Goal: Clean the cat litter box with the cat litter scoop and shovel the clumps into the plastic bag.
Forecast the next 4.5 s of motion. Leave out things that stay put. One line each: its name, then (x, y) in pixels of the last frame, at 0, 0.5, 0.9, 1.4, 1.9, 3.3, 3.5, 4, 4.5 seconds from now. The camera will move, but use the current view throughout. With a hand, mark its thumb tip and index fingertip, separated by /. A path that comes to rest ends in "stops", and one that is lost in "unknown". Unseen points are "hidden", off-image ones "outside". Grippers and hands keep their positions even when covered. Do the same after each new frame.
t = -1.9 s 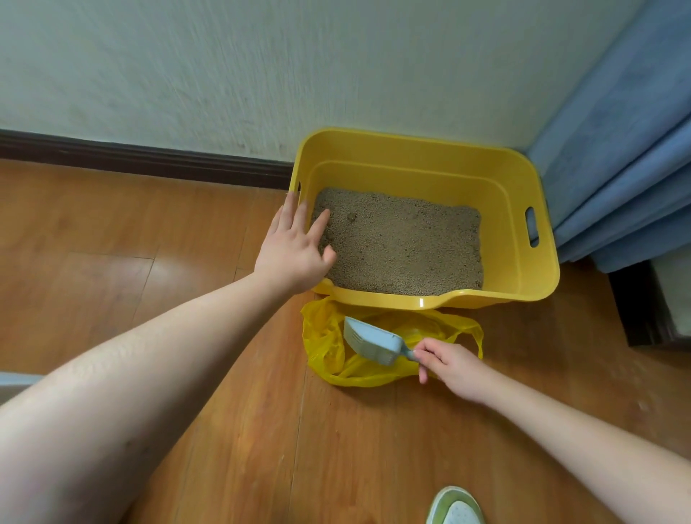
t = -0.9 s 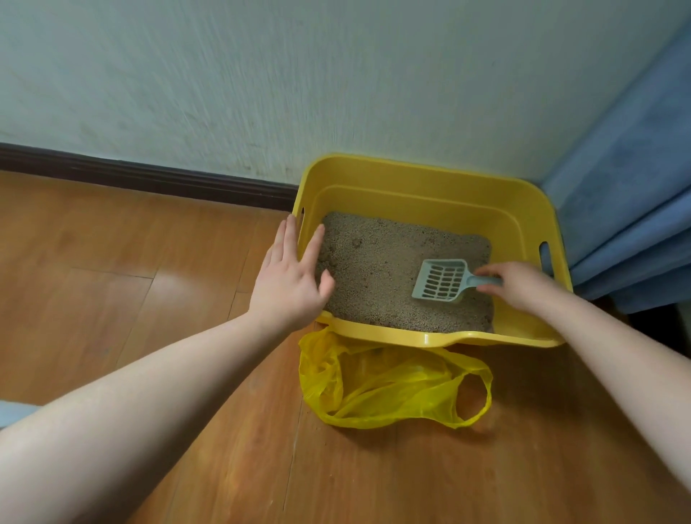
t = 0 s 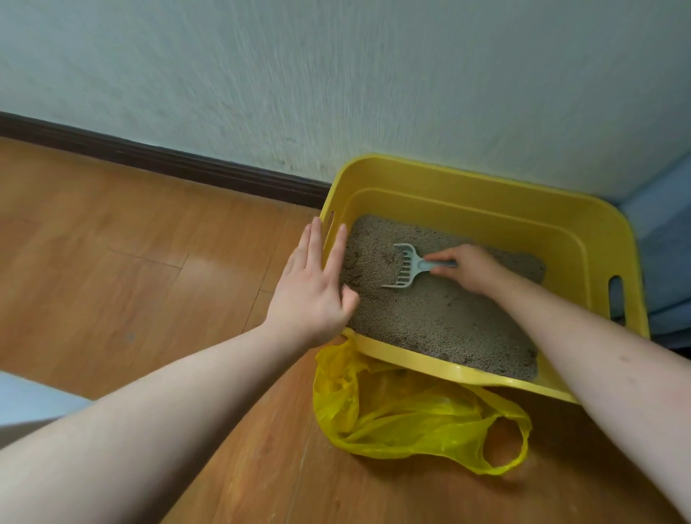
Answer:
light blue litter scoop: (410, 266) (388, 276) (381, 268) (394, 259) (423, 295) (393, 420) (404, 405) (403, 381) (452, 330)
right hand: (431, 270)/(423, 257) (408, 283)/(401, 270) (412, 286)/(402, 270) (437, 282)/(425, 266) (465, 310)/(453, 296) (448, 441)/(438, 457) (457, 429)/(446, 448) (481, 423)/(453, 400) (485, 331)/(476, 311)

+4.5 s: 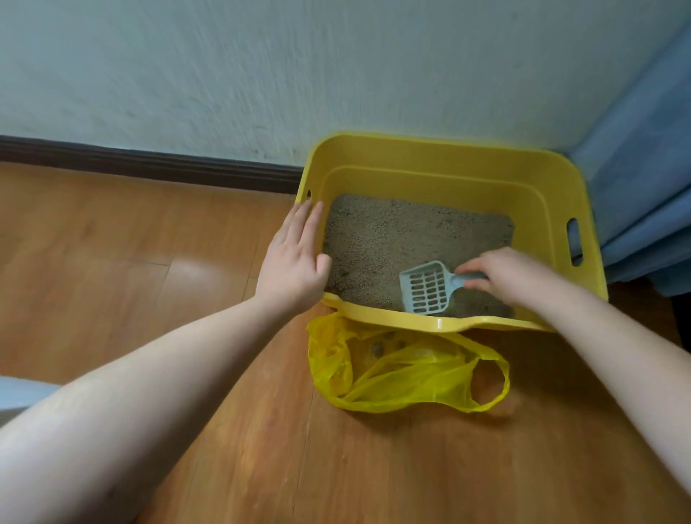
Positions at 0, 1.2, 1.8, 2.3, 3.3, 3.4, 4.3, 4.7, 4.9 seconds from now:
light blue litter scoop: (432, 287) (370, 274) (371, 274) (368, 273) (376, 251) (382, 249) (449, 235) (456, 235) (455, 238)
right hand: (461, 283)/(452, 268) (383, 276)/(375, 266) (385, 278)/(374, 269) (385, 276)/(374, 266) (412, 264)/(399, 251) (419, 265)/(405, 252) (488, 262)/(482, 242) (493, 267)/(491, 246) (496, 268)/(487, 250)

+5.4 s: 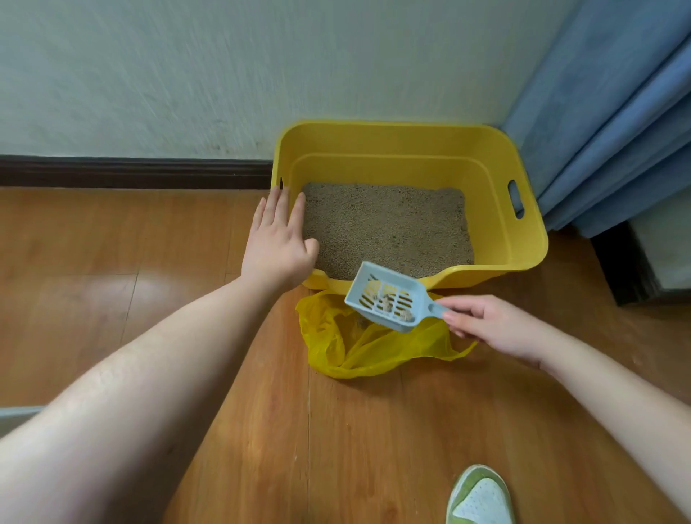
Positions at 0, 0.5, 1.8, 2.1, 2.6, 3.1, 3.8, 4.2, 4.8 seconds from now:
light blue litter scoop: (392, 298) (367, 330) (481, 223) (482, 252) (484, 237) (477, 244) (466, 231) (447, 232) (391, 240)
left hand: (307, 236)/(298, 192) (306, 236)/(297, 189) (313, 240)/(314, 199) stops
right hand: (441, 314)/(422, 308) (405, 333)/(411, 341) (495, 211)/(501, 199) (495, 210)/(486, 220) (506, 214)/(507, 219) (491, 216)/(491, 226) (475, 218)/(478, 210) (462, 220)/(461, 213) (406, 238)/(405, 236)

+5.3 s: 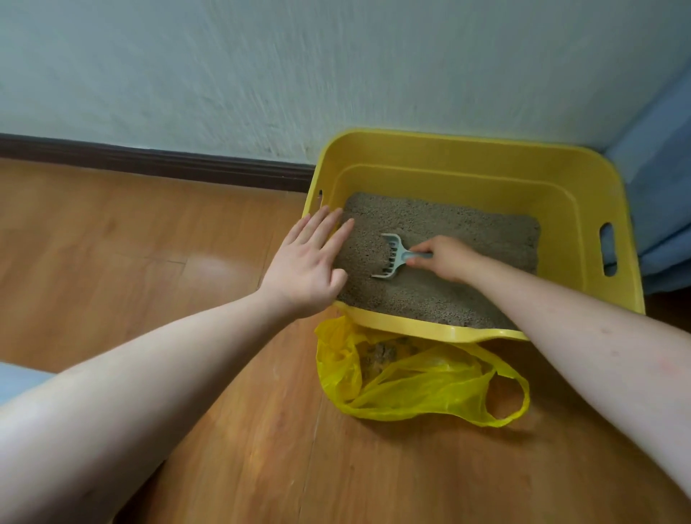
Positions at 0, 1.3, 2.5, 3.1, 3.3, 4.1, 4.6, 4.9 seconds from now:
light blue litter scoop: (395, 256) (412, 234) (434, 292) (395, 379) (392, 378) (401, 302) (542, 262) (550, 262)
right hand: (403, 259)/(406, 252) (448, 256)/(439, 244) (489, 330)/(474, 310) (433, 402)/(438, 400) (438, 390)/(444, 413) (461, 342)/(452, 362) (572, 262)/(584, 259) (583, 233)/(575, 241)

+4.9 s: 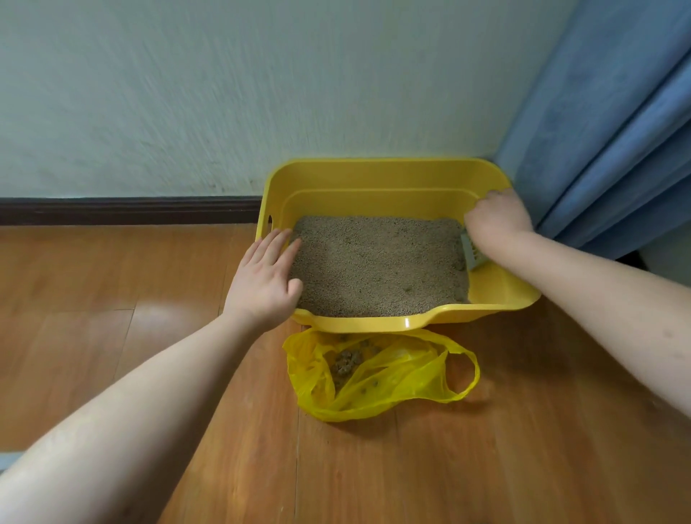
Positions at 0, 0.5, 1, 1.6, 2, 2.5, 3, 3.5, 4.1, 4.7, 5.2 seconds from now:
light blue litter scoop: (472, 250) (466, 263) (464, 274) (414, 278) (386, 272) (344, 264) (372, 253) (377, 270) (382, 257) (372, 273) (366, 367)
right hand: (490, 223)/(486, 230) (477, 245)/(478, 242) (471, 260)/(471, 252) (433, 273)/(432, 264) (402, 273)/(405, 272) (352, 268)/(356, 276) (407, 267)/(401, 274) (413, 277)/(413, 283) (420, 265)/(419, 261) (417, 285)/(411, 291) (409, 376)/(418, 378)

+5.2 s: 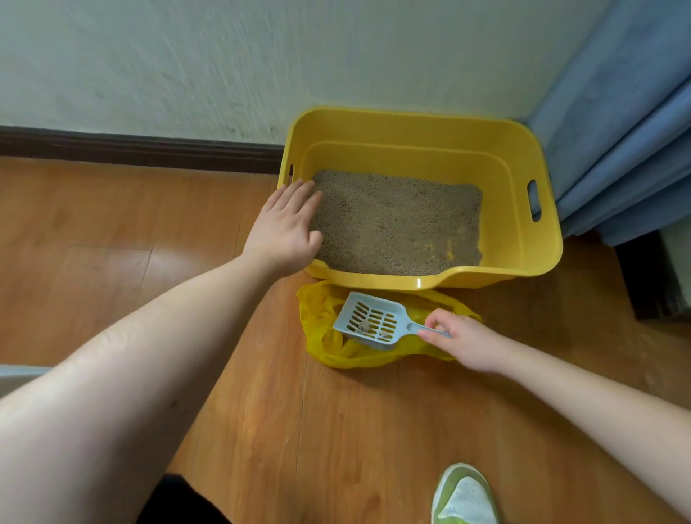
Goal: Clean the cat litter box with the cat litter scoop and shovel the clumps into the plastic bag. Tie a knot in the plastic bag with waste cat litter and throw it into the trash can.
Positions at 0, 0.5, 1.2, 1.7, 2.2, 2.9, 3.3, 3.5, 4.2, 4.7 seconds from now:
light blue litter scoop: (377, 321) (376, 325) (412, 222) (391, 237) (367, 233) stops
yellow plastic bag: (375, 332) (375, 332) (375, 332) (375, 332) (375, 332) (375, 332) (388, 328) (387, 326) (385, 334) (373, 409)
left hand: (316, 228)/(318, 190) (315, 228)/(316, 190) (316, 229)/(320, 192) (321, 230)/(320, 193) (318, 228)/(319, 192) (320, 230)/(328, 203) (335, 337)/(340, 305) (312, 317)/(328, 306) (332, 359)/(314, 365) (294, 382)/(280, 407)
right hand: (417, 332)/(425, 335) (416, 327)/(418, 354) (446, 228)/(452, 222) (406, 230)/(412, 222) (382, 222)/(383, 211) (422, 302)/(413, 307) (458, 329)/(466, 310) (458, 317)/(482, 298) (443, 355)/(441, 363) (460, 416)/(450, 420)

